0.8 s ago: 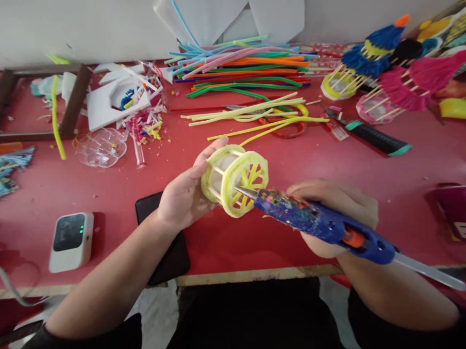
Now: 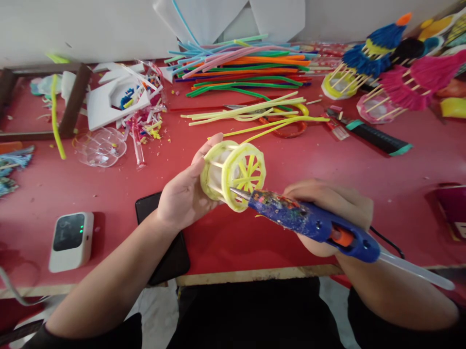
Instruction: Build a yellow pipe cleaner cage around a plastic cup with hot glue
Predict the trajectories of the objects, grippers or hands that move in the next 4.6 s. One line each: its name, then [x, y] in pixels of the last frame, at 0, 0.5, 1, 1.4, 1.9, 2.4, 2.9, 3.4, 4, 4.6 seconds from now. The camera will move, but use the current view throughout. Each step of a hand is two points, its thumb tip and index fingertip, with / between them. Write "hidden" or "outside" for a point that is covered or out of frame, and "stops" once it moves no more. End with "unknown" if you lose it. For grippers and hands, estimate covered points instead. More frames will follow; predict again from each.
yellow pipe cleaner cage with plastic cup: [232, 174] [193, 146] [190, 138] [200, 137] [223, 150] [243, 174] [247, 180] [250, 186] [247, 181] [241, 178]
blue hot glue gun: [309, 221] [334, 168] [352, 188] [352, 188] [352, 188] hidden hidden hidden hidden hidden
yellow pipe cleaner: [268, 131] [268, 131] [268, 131] [279, 131] [299, 131] [289, 160] [282, 165] [246, 193] [247, 194] [237, 189]
left hand: [206, 154]/[220, 134] [165, 139]/[182, 128] [166, 145]/[182, 121] [158, 135]/[193, 124] [206, 170]/[207, 125] [240, 205]/[230, 136] [233, 193]/[233, 150] [237, 195]/[241, 148] [237, 193]/[234, 144] [240, 198]/[234, 142]
right hand: [300, 210]/[288, 208] [334, 184]/[327, 164] [305, 160]/[288, 157] [235, 149]/[230, 154] [318, 109]/[293, 129] [264, 161]/[258, 184] [263, 162]/[259, 184] [269, 173]/[270, 198] [275, 167]/[274, 197] [273, 168]/[259, 192]

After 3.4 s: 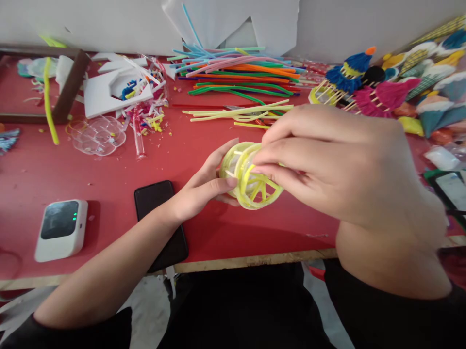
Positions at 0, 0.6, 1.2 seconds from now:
yellow pipe cleaner cage with plastic cup: [250, 174] [247, 170] [243, 166]
yellow pipe cleaner: [258, 163] [257, 166] [248, 163]
right hand: [270, 156]/[270, 178] [275, 153]/[274, 177] [273, 153]/[261, 174]

